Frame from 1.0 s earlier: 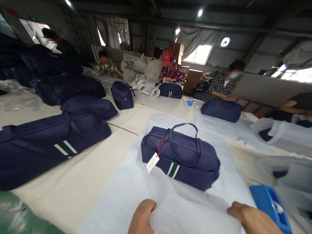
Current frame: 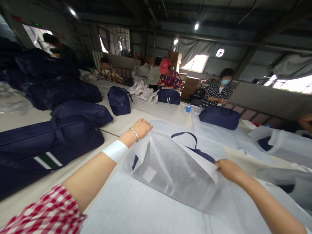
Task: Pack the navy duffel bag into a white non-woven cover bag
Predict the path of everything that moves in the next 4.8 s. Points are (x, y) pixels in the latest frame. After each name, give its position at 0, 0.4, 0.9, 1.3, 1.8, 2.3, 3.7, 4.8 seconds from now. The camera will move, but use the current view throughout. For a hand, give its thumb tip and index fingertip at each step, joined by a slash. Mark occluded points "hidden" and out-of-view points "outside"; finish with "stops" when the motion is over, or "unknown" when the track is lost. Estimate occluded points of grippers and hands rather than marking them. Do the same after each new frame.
white non-woven cover sheet: (171, 172) (171, 171) (173, 182) (174, 194) (173, 197) (176, 189) (173, 172) (179, 167)
white hang tag with red string: (150, 174) (150, 174) (150, 174) (155, 168) (162, 160) (171, 151) (181, 143) (177, 151)
left hand: (148, 128)/(149, 130) (146, 141)/(136, 119) (172, 134)/(171, 122) (159, 163)/(154, 162) (155, 160)/(156, 162) (171, 146)/(172, 147) (178, 144)/(175, 141) (167, 155)/(175, 148)
right hand: (221, 169)/(219, 173) (219, 167)/(216, 170) (219, 183)/(211, 182) (224, 201)/(210, 194) (215, 193)/(208, 197) (214, 174)/(208, 176) (209, 160)/(201, 152) (203, 159)/(199, 155)

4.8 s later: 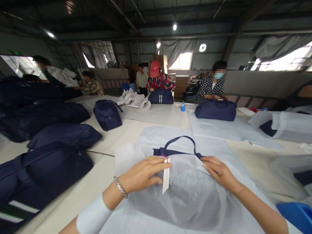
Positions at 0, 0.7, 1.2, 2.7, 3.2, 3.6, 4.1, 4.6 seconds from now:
white non-woven cover sheet: (178, 189) (159, 184) (166, 190) (177, 191) (177, 194) (175, 192) (170, 195) (176, 190)
white hang tag with red string: (166, 177) (163, 185) stops
left hand: (160, 178)/(168, 166) (124, 158)/(123, 156) (124, 156)/(124, 156) (154, 162)/(154, 153) (154, 164)/(157, 162) (154, 165)/(156, 163) (130, 170)/(134, 169) (150, 159)/(147, 151)
right hand: (207, 168)/(201, 164) (209, 170)/(202, 164) (214, 169)/(207, 164) (216, 174)/(207, 168) (214, 177)/(201, 170) (191, 169)/(185, 166) (191, 179)/(179, 174) (192, 184)/(179, 176)

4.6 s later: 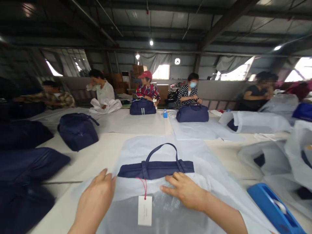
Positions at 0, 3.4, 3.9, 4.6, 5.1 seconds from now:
white non-woven cover sheet: (158, 205) (201, 180) (193, 186) (179, 196) (195, 171)
left hand: (128, 176)/(125, 168) (173, 179)/(180, 166) (173, 186)/(180, 168) (174, 184)/(182, 166) unknown
right hand: (175, 192)/(161, 187) (179, 148)/(183, 144) (194, 154)/(191, 153) (195, 188)/(181, 179) (183, 134)/(185, 139)

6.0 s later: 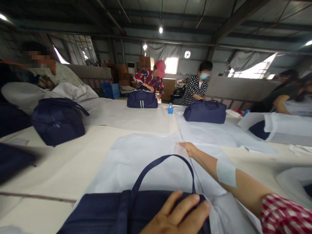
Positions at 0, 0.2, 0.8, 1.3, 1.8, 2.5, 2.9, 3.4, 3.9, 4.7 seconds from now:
white non-woven cover sheet: (180, 175) (181, 166) (165, 159) (169, 164) (164, 200) (172, 212) (177, 225) hidden hidden outside
right hand: (177, 141)/(176, 146) (184, 133)/(180, 133) (208, 176)/(195, 164) (221, 165)/(207, 151) outside unknown

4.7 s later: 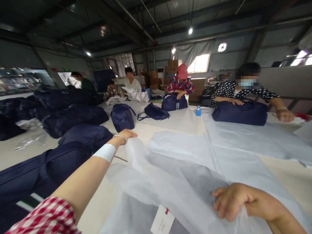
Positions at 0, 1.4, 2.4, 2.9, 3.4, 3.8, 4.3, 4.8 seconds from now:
white non-woven cover sheet: (171, 189) (187, 215) (192, 232) (179, 221) (171, 204) (172, 207) (182, 217) (184, 212)
right hand: (241, 213)/(230, 221) outside outside outside outside/(222, 233) outside/(219, 233) outside outside

